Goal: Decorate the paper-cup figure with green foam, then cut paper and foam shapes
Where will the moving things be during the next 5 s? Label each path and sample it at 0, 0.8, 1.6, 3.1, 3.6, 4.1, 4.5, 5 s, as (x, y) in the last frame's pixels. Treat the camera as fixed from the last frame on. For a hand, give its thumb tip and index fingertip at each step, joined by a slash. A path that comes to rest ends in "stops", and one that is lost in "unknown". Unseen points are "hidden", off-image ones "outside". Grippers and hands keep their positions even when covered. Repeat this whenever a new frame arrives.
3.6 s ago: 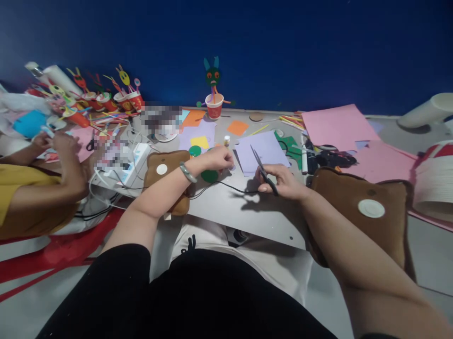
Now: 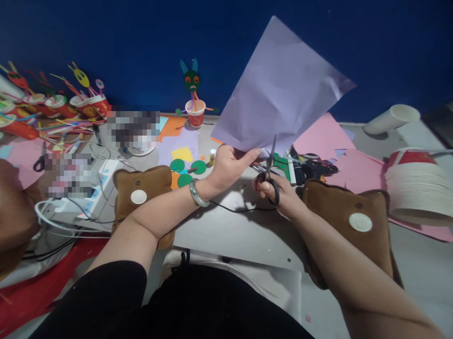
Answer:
large lavender paper sheet: (282, 94) (273, 102) (272, 104) (273, 108) (252, 136) stops
left hand: (270, 147)/(259, 158) (270, 147)/(255, 154) (271, 148)/(255, 155) (273, 148)/(256, 151) (275, 154)/(257, 159) (273, 154)/(257, 158) (272, 153)/(257, 156) (266, 152)/(252, 148)

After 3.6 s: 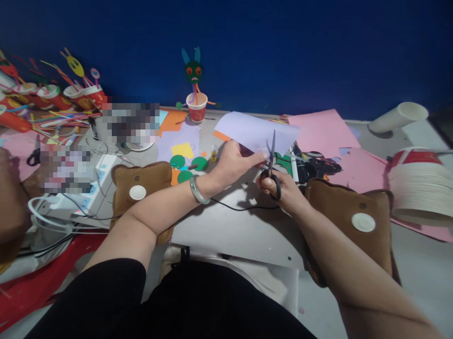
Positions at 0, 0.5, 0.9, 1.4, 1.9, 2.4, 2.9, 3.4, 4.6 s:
black-handled scissors: (271, 166) (271, 166) (271, 165) (271, 165) (271, 165) (270, 166) (270, 166) (270, 166) (262, 175)
large lavender paper sheet: (258, 132) (258, 131) (258, 131) (257, 131) (258, 128) (260, 129) (263, 130) (264, 131) (237, 120)
left hand: (281, 152)/(262, 156) (279, 151)/(261, 155) (278, 150)/(261, 153) (270, 149)/(256, 144) (272, 149)/(256, 140) (272, 148)/(257, 137) (271, 147)/(258, 135) (270, 147)/(257, 134) (256, 129)/(241, 136)
right hand: (260, 178)/(268, 187) (260, 178)/(270, 188) (260, 178)/(271, 187) (260, 179)/(271, 187) (258, 179)/(270, 187) (258, 180)/(271, 187) (258, 180)/(270, 187) (258, 180)/(271, 187) (253, 194)/(265, 195)

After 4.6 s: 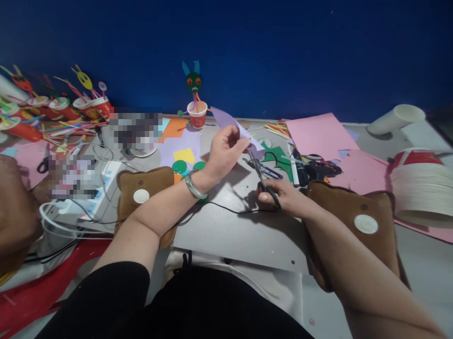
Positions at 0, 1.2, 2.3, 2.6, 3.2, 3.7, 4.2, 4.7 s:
black-handled scissors: (261, 179) (268, 175) stops
large lavender paper sheet: (236, 127) (288, 133) (267, 132) (256, 138) (257, 137) (257, 137) (259, 139) (259, 143)
left hand: (254, 135)/(240, 141) (259, 140)/(248, 144) (262, 141)/(247, 146) (265, 143)/(248, 148) (261, 145)/(250, 148) (263, 143)/(249, 148) (264, 142)/(250, 147) (267, 145)/(248, 152)
right hand: (253, 197)/(266, 198) (266, 191)/(274, 195) (263, 186)/(269, 200) (266, 186)/(270, 199) (266, 186)/(272, 199) (266, 186)/(273, 200) (265, 186)/(271, 199) (262, 188)/(273, 195)

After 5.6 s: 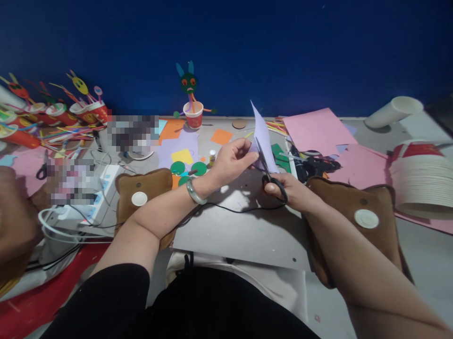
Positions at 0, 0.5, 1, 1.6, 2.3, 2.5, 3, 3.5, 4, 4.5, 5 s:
black-handled scissors: (266, 171) (267, 171) (268, 171) (266, 174) (272, 176) (273, 174) (273, 174) (273, 173) (272, 170) (263, 171) (275, 177)
large lavender paper sheet: (263, 138) (263, 139) (263, 143) (259, 148) (257, 149) (256, 145) (253, 145) (253, 143) (256, 137) (259, 140) (249, 147)
left hand: (267, 152)/(249, 156) (270, 151)/(249, 156) (272, 151)/(253, 156) (262, 146)/(246, 154) (259, 154)/(247, 157) (261, 152)/(248, 156) (265, 154)/(250, 157) (270, 152)/(250, 156) (268, 149)/(251, 153) (265, 146)/(252, 151) (251, 140)/(241, 145)
right hand: (263, 186)/(273, 192) (264, 186)/(275, 192) (263, 185)/(274, 192) (262, 190)/(273, 196) (273, 190)/(286, 196) (278, 188)/(283, 197) (275, 189)/(287, 192) (272, 189)/(286, 190) (269, 184)/(276, 192) (256, 182)/(261, 194) (275, 195)/(287, 196)

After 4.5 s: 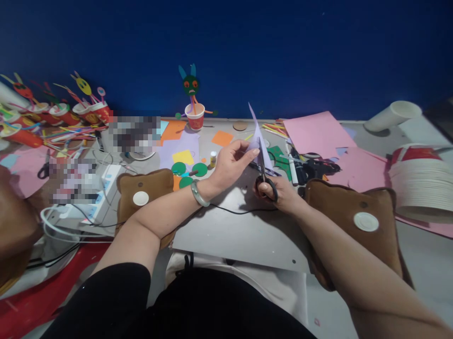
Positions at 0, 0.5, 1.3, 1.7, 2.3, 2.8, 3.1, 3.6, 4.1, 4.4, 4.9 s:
black-handled scissors: (263, 172) (275, 179) (273, 177) (271, 176) (268, 175) (265, 176) (264, 176) (264, 176) (264, 176) (265, 176) (269, 175)
large lavender paper sheet: (260, 142) (250, 149) (253, 154) (271, 150) (275, 148) (278, 142) (280, 141) (281, 141) (282, 142) (279, 144) (277, 150)
left hand: (266, 148)/(253, 153) (252, 142)/(242, 147) (258, 146)/(245, 148) (256, 144)/(246, 146) (256, 144)/(246, 146) (258, 142)/(247, 146) (258, 142)/(245, 148) stops
right hand: (256, 183)/(261, 195) (275, 197)/(287, 198) (276, 193)/(285, 199) (275, 191)/(278, 202) (270, 189)/(271, 202) (268, 189)/(267, 201) (268, 190)/(266, 203) (268, 189)/(265, 203) (268, 190)/(267, 204) (267, 189)/(267, 203) (273, 190)/(273, 204)

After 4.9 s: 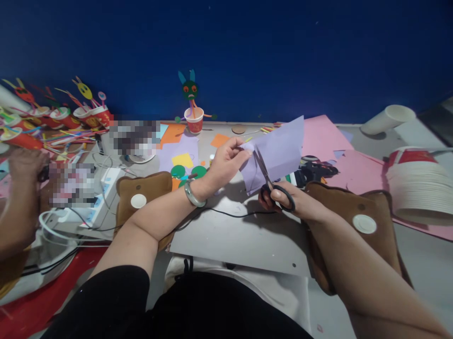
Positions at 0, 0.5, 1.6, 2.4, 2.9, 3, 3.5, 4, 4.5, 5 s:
large lavender paper sheet: (275, 153) (281, 156) (277, 149) (282, 155) (282, 155) (282, 155) (279, 160) (273, 165) (271, 169) (269, 170)
left hand: (255, 149)/(244, 151) (257, 151)/(244, 153) (264, 148)/(248, 153) (263, 154)/(246, 156) (266, 153)/(247, 157) (267, 153)/(247, 157) (264, 152)/(247, 156) (260, 151)/(247, 154) (265, 157)/(251, 158) (263, 157)/(251, 158)
right hand: (271, 193)/(272, 207) (274, 193)/(279, 208) (271, 194)/(277, 206) (274, 197)/(283, 203) stops

